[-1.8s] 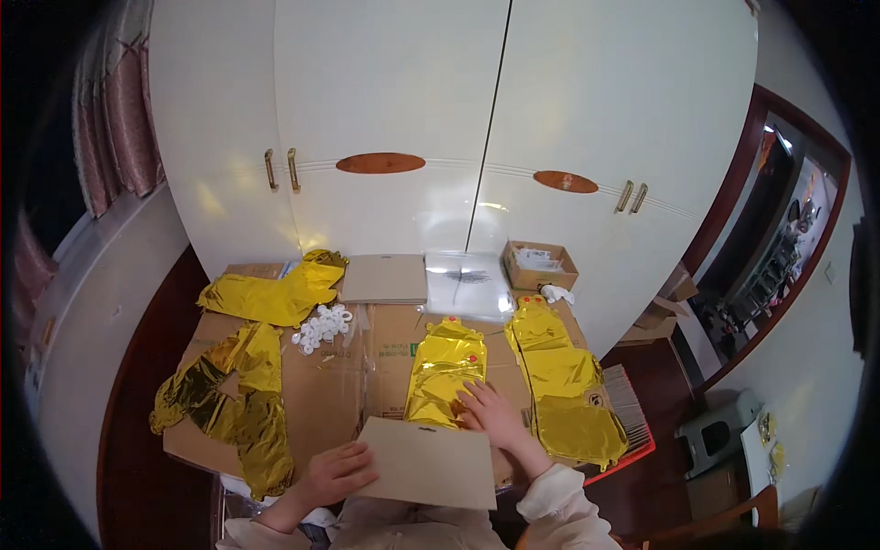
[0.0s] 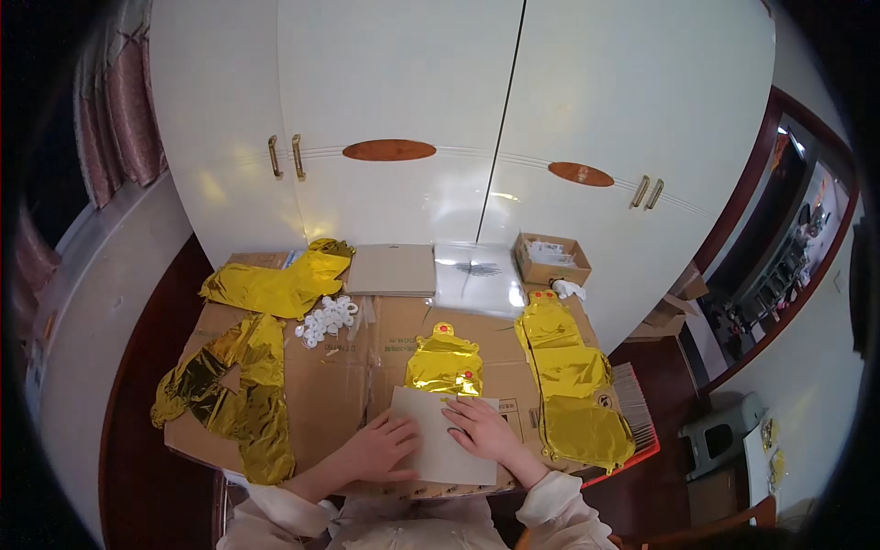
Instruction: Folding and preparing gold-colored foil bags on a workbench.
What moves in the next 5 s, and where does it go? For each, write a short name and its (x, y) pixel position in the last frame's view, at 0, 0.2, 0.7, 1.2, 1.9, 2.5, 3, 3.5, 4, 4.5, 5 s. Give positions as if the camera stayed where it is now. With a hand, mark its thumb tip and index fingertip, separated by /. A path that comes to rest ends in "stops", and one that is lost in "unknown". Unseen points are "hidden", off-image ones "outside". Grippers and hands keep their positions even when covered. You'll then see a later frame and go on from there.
gold foil balloon bag: (444, 371) (444, 371) (447, 367) (448, 367) (442, 370) (447, 371) (445, 377) (440, 402) (442, 407) (442, 411) (447, 412)
left hand: (412, 475)/(421, 441) (439, 461)/(441, 422) (442, 463)/(444, 424) (442, 463)/(444, 423) (442, 464)/(444, 424) (442, 463)/(444, 424) (442, 463)/(443, 423) (440, 463)/(440, 426) (441, 462)/(437, 419) (427, 454)/(417, 420) (445, 411)/(455, 387)
right hand: (452, 432)/(446, 411) (456, 427)/(450, 408) (451, 340)/(459, 327) (445, 352)/(445, 335) (448, 368)/(452, 360) (445, 369)/(443, 333) (452, 370)/(447, 352) (446, 419)/(447, 415) (452, 435)/(446, 421) (448, 440)/(442, 428) (446, 440)/(444, 433)

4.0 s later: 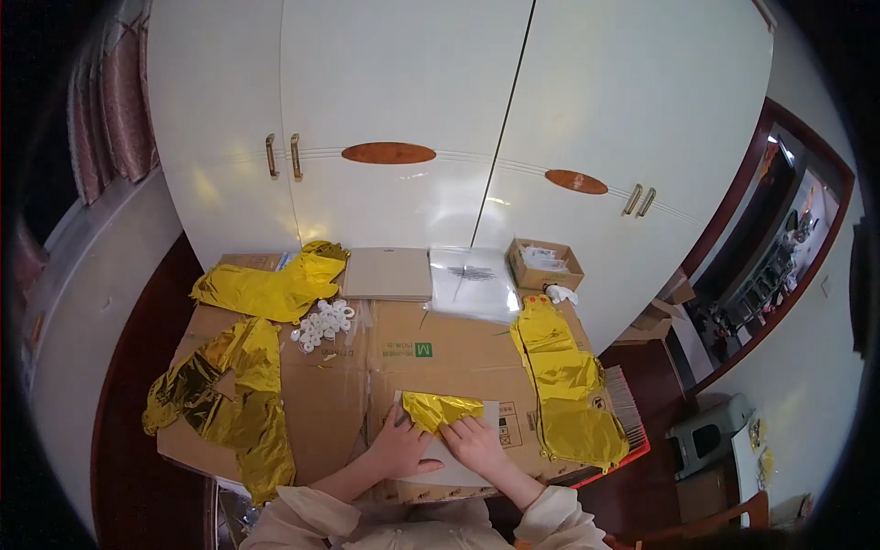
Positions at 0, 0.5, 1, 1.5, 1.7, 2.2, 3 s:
gold foil balloon bag: (440, 411) (439, 415) (445, 416) (447, 421) (446, 421) (444, 427) (429, 445)
left hand: (439, 466)/(434, 424) (425, 458)/(414, 424) (442, 414)/(451, 391) (447, 429)/(453, 399) (451, 433)/(454, 397) (443, 442)/(439, 395) (458, 447)/(453, 405)
right hand: (450, 439)/(444, 425) (445, 443)/(439, 432) (443, 444)/(441, 436) (455, 419)/(459, 394) (455, 427)/(464, 397) (450, 439)/(461, 401) (441, 460)/(446, 420)

